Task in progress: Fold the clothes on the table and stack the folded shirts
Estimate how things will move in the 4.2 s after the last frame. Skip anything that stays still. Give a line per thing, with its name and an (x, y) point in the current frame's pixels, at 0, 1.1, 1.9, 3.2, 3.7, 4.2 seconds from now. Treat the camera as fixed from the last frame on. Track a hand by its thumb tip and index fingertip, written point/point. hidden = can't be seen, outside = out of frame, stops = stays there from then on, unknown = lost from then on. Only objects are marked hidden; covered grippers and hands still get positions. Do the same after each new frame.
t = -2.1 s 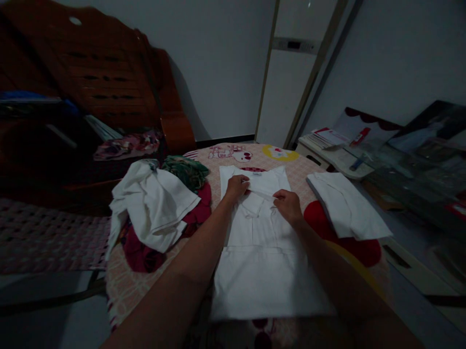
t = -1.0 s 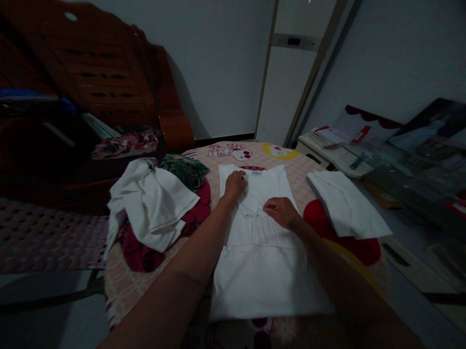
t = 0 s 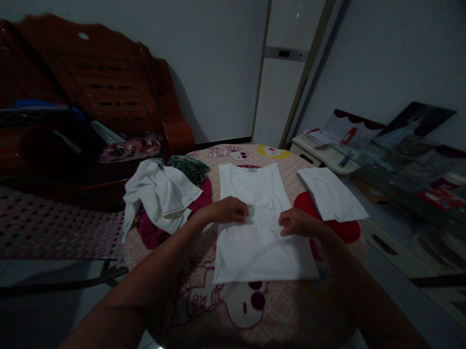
plain white T-shirt: (258, 221) (259, 202) (253, 197) stops
left hand: (244, 221)/(245, 222) (236, 175)/(242, 171) (234, 167)/(236, 166) (220, 197)/(218, 204) (231, 214)/(219, 215) (232, 216)/(222, 217)
right hand: (284, 235)/(281, 229) (274, 176)/(269, 173) (263, 169)/(261, 169) (287, 202)/(289, 206) (291, 208)/(294, 212) (290, 210)/(295, 212)

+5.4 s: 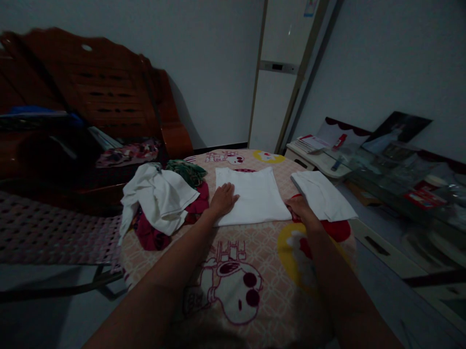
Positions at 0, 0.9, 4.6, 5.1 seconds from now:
right hand: (282, 201)/(288, 209) (277, 193)/(279, 197) (271, 177)/(268, 177) (262, 181)/(258, 179)

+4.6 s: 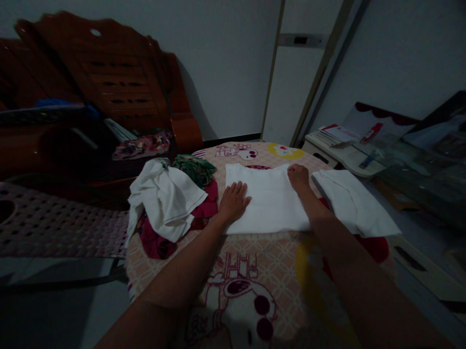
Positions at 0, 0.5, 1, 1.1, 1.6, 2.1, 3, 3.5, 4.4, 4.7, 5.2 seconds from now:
plain white T-shirt: (267, 200) (263, 199) (260, 199) (260, 200) (261, 201) (261, 201) (265, 207) (265, 208) stops
left hand: (249, 198)/(245, 185) (249, 198)/(247, 186) (248, 197)/(246, 186) (245, 195)/(244, 185) (228, 176)/(225, 173) (230, 170)/(226, 170) (229, 194)/(229, 192) (231, 199)/(230, 194) (228, 196)/(236, 185) stops
right hand: (288, 175)/(285, 175) (278, 179)/(273, 178) (272, 192)/(272, 183) (274, 190)/(275, 182) (284, 176)/(286, 174) (284, 171)/(287, 168) (302, 192)/(301, 194) (302, 199)/(302, 194) (284, 201)/(274, 197) (274, 207)/(269, 201) (275, 207)/(269, 208)

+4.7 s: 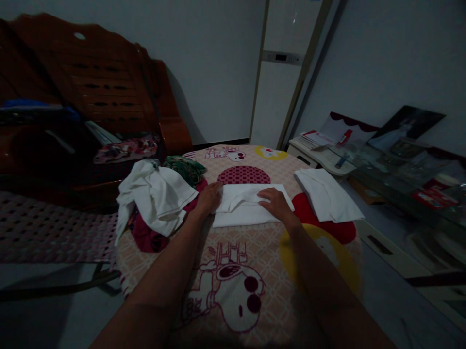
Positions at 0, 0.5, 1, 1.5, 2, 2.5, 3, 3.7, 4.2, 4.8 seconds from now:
left hand: (217, 193)/(224, 184) (216, 194)/(222, 185) (219, 189)/(217, 189) (219, 185)/(217, 184) (217, 190)/(219, 177) (243, 209)/(247, 194) (244, 212)/(250, 201) (235, 198)/(236, 189) (214, 188)/(217, 180) (218, 191)/(217, 188)
right hand: (260, 202)/(256, 197) (262, 202)/(256, 203) (266, 197)/(258, 196) (264, 195)/(259, 188) (260, 200)/(257, 191) (260, 201)/(257, 191) (260, 201)/(257, 191) (267, 196)/(266, 190) (268, 185)/(263, 182) (276, 186)/(275, 183)

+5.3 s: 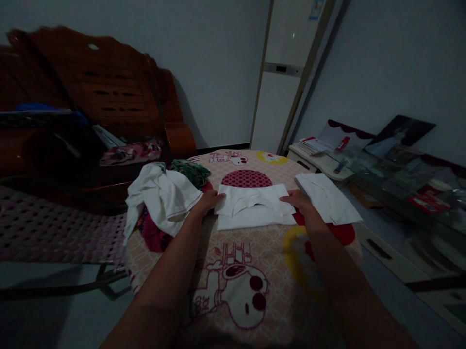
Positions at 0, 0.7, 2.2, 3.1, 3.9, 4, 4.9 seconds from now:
plain white T-shirt: (254, 207) (276, 199) (329, 196) stops
white shirt with cartoon print: (162, 197) (162, 197) (162, 197) (155, 194) (152, 199) stops
right hand: (279, 198)/(282, 196) (305, 200)/(305, 198) (329, 199)/(324, 211) (271, 196)/(272, 203) stops

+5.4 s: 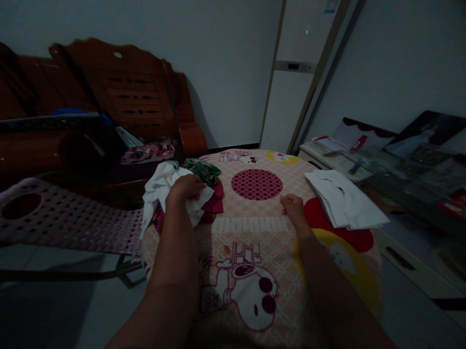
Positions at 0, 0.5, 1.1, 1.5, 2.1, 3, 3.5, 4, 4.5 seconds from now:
white shirt with cartoon print: (166, 192) (168, 191) (208, 194) (207, 193) (215, 194) (227, 195) stops
left hand: (205, 188)/(203, 192) (204, 170)/(199, 169) (273, 197)/(281, 195) (266, 197)/(275, 189) (242, 183)/(244, 178) (206, 178)/(201, 181) (193, 177)/(189, 176) (181, 181)/(181, 176) (180, 171)/(181, 169)

